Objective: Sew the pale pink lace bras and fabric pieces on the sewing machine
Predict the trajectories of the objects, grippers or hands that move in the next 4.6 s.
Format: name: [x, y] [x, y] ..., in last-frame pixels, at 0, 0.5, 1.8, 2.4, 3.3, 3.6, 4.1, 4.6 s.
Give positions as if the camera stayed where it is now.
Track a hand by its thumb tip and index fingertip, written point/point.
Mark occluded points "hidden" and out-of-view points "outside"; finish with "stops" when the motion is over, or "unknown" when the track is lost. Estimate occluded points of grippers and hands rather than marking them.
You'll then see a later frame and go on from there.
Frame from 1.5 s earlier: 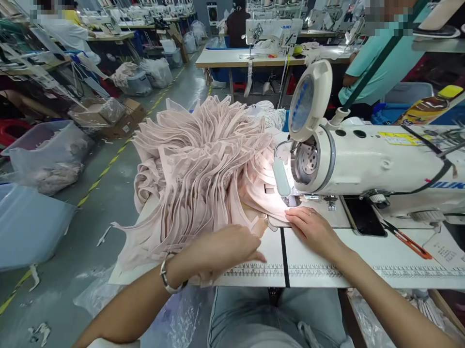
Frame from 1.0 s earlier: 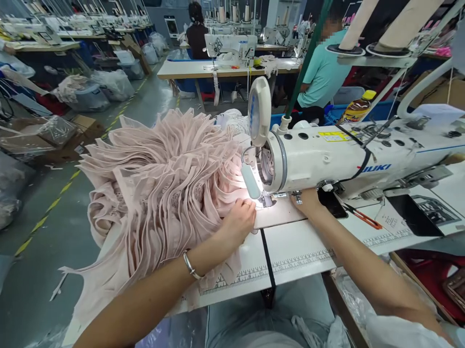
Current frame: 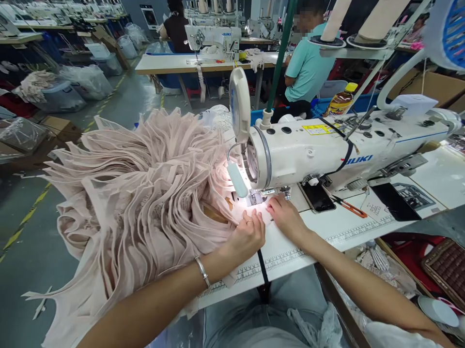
pale pink lace bra piece: [246, 213] [239, 209] [240, 208] [241, 207] [240, 205] [241, 204] stops
left hand: [254, 224]/[261, 214] [249, 218]/[255, 210] [254, 219]/[260, 214] [257, 219]/[262, 209] [254, 214]/[259, 205] [254, 212]/[258, 204] [249, 212]/[252, 212] [247, 208]/[252, 208]
right hand: [270, 206]/[268, 207] [278, 203]/[272, 204] [263, 214]/[254, 206] [270, 205]/[255, 200] stops

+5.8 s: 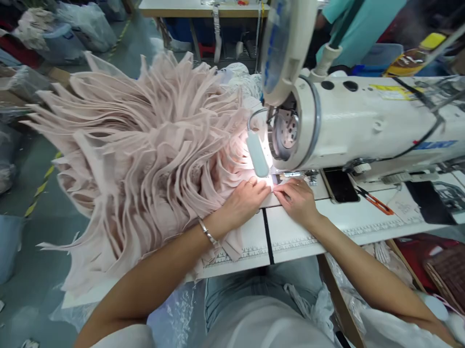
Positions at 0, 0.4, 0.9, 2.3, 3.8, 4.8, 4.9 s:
left hand: [262, 194]/[268, 191] [260, 195]/[269, 193] [265, 195]/[267, 193] [260, 192]/[261, 196] [248, 198]/[267, 189] [260, 180]/[264, 177] [258, 180]/[260, 176]
right hand: [276, 188]/[275, 193] [275, 190]/[274, 194] [278, 187]/[276, 191] [282, 191]/[269, 196] [285, 193]/[270, 193] [285, 188]/[269, 179] [285, 187]/[272, 178]

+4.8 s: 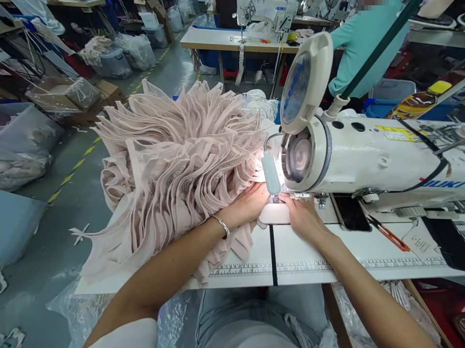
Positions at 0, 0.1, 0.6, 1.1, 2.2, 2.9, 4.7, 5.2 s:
pile of pale pink lace bras: [176, 169] [176, 169] [176, 169] [176, 169] [176, 169] [176, 169] [177, 179] [175, 171]
left hand: [269, 196]/[273, 194] [267, 196]/[270, 192] [274, 203]/[273, 192] [272, 203]/[273, 194] [269, 199]/[271, 196] [252, 200]/[254, 205] [231, 249]/[227, 223] [175, 220]/[167, 203]
right hand: [293, 207]/[278, 196] [292, 205]/[280, 195] [295, 205]/[281, 202] [297, 206]/[278, 195] [297, 209]/[278, 195] [285, 203]/[279, 199] [203, 224]/[201, 202] unknown

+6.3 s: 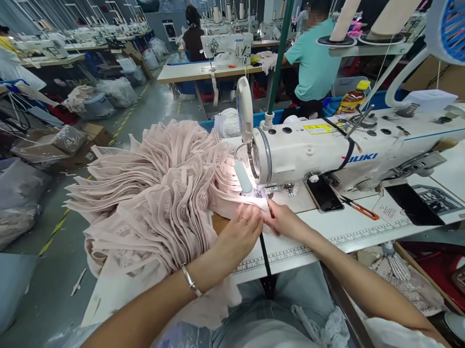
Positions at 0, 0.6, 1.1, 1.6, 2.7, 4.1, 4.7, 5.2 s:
left hand: [250, 231]/[255, 224] [247, 214]/[252, 218] [238, 218]/[249, 208] [262, 218]/[263, 212] [258, 219]/[265, 206] [264, 213]/[267, 205] [263, 211]/[267, 203] [262, 208]/[265, 201]
right hand: [263, 216]/[266, 213] [278, 208]/[273, 209] [279, 206]/[274, 209] [283, 202]/[279, 201] [270, 203]/[269, 206] [279, 205]/[262, 198] stops

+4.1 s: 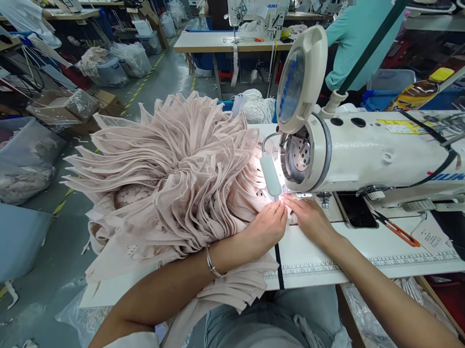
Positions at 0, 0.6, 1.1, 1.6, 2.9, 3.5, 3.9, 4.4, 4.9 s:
left hand: [282, 218]/[286, 207] [280, 214]/[285, 206] [280, 211]/[283, 202] [270, 210]/[272, 212] [272, 216]/[270, 220] [274, 211]/[271, 217] [272, 210]/[271, 217] [271, 210]/[271, 215] [266, 213]/[274, 213]
right hand: [298, 209]/[279, 198] [296, 207]/[279, 199] [294, 207]/[278, 199] [299, 206]/[279, 200] [285, 207]/[284, 215] [295, 210]/[284, 209] [298, 215]/[280, 211] stops

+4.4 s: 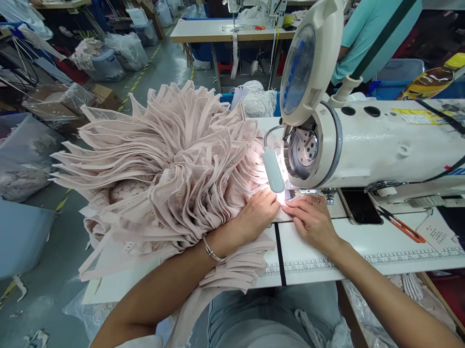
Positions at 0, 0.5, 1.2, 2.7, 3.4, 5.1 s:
pale pink lace bra piece: [265, 195] [263, 195] [263, 194] [258, 186] stops
left hand: [273, 206]/[272, 211] [268, 210]/[276, 209] [271, 206]/[269, 212] [259, 199]/[265, 195] [263, 205]/[268, 210] [264, 204]/[269, 198]
right hand: [296, 211]/[280, 210] [298, 209]/[282, 210] [298, 207]/[281, 199] [302, 204]/[283, 193] [297, 204]/[282, 200] unknown

